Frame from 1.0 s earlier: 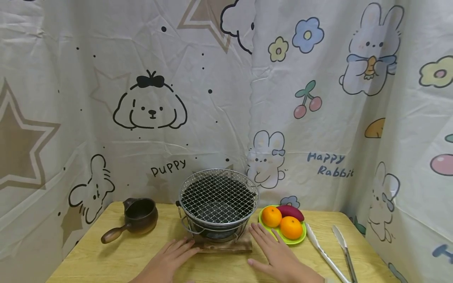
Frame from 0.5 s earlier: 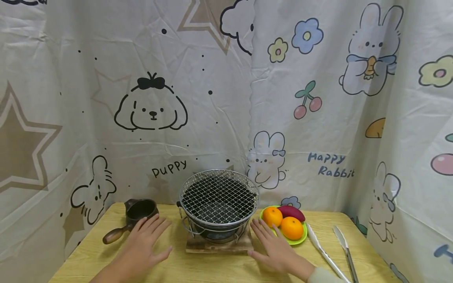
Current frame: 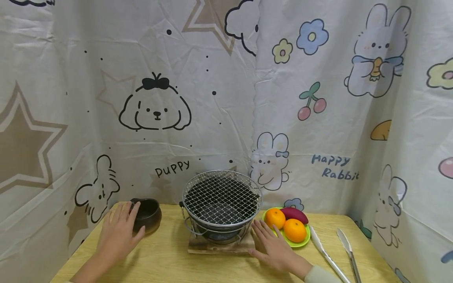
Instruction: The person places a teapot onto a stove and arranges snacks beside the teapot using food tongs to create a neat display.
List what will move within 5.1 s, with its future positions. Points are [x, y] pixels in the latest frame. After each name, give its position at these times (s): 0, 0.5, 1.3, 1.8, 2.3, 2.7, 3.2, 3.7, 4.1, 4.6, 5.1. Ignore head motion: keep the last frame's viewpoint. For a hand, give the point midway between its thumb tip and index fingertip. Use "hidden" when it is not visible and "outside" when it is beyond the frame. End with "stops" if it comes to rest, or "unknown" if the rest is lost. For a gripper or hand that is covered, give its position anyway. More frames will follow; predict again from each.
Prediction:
left hand: [145, 214] [133, 219] [133, 222] [131, 224] [132, 227] [132, 228] [131, 229] [130, 229] [129, 227] [127, 226] [124, 225]

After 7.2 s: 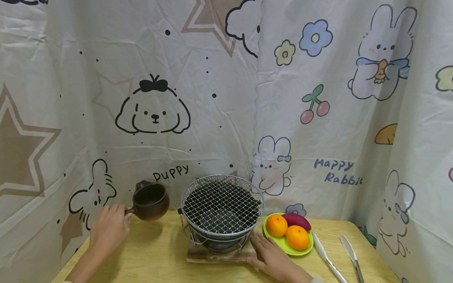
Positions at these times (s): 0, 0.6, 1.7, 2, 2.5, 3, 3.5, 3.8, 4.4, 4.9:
brown clay teapot with side handle: [150, 201] [159, 192] [174, 176] [179, 170] [188, 168] [194, 170] [203, 169] [205, 170] [208, 175] [208, 178]
left hand: [130, 213] [137, 203] [151, 183] [155, 176] [165, 171] [172, 171] [181, 171] [185, 172] [188, 174] [188, 177]

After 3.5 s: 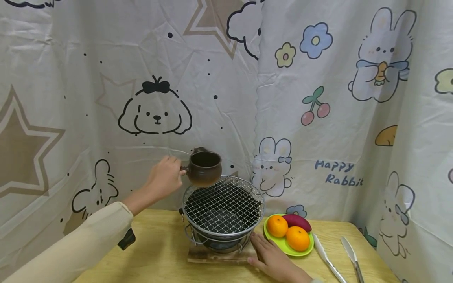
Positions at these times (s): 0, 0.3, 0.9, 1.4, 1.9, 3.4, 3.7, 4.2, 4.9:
brown clay teapot with side handle: [204, 169] [206, 170] [209, 175] [209, 178] stops
left hand: [182, 171] [186, 172] [189, 174] [189, 178] stops

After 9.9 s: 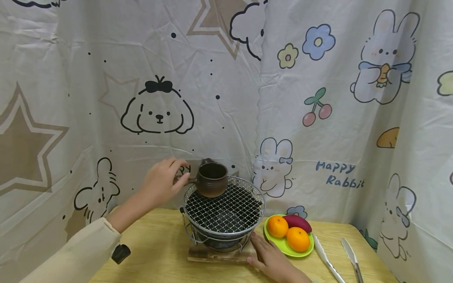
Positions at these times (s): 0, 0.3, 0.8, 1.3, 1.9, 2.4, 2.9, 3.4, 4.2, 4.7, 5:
left hand: [189, 170] [176, 168] [158, 176] [170, 200] [188, 229] [193, 238] [195, 238] stops

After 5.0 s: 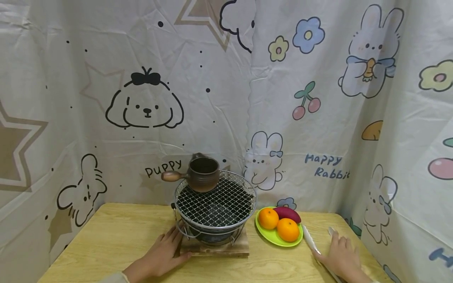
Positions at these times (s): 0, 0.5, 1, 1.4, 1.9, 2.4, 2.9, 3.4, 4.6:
metal food tongs: [331, 261] [331, 257] [329, 255] [331, 256] [334, 251] [329, 227] [317, 213] [313, 215] [292, 220]
right hand: [321, 241] [325, 255] [324, 257] [323, 259] [328, 252] [326, 225] [307, 206] [303, 207] [290, 221]

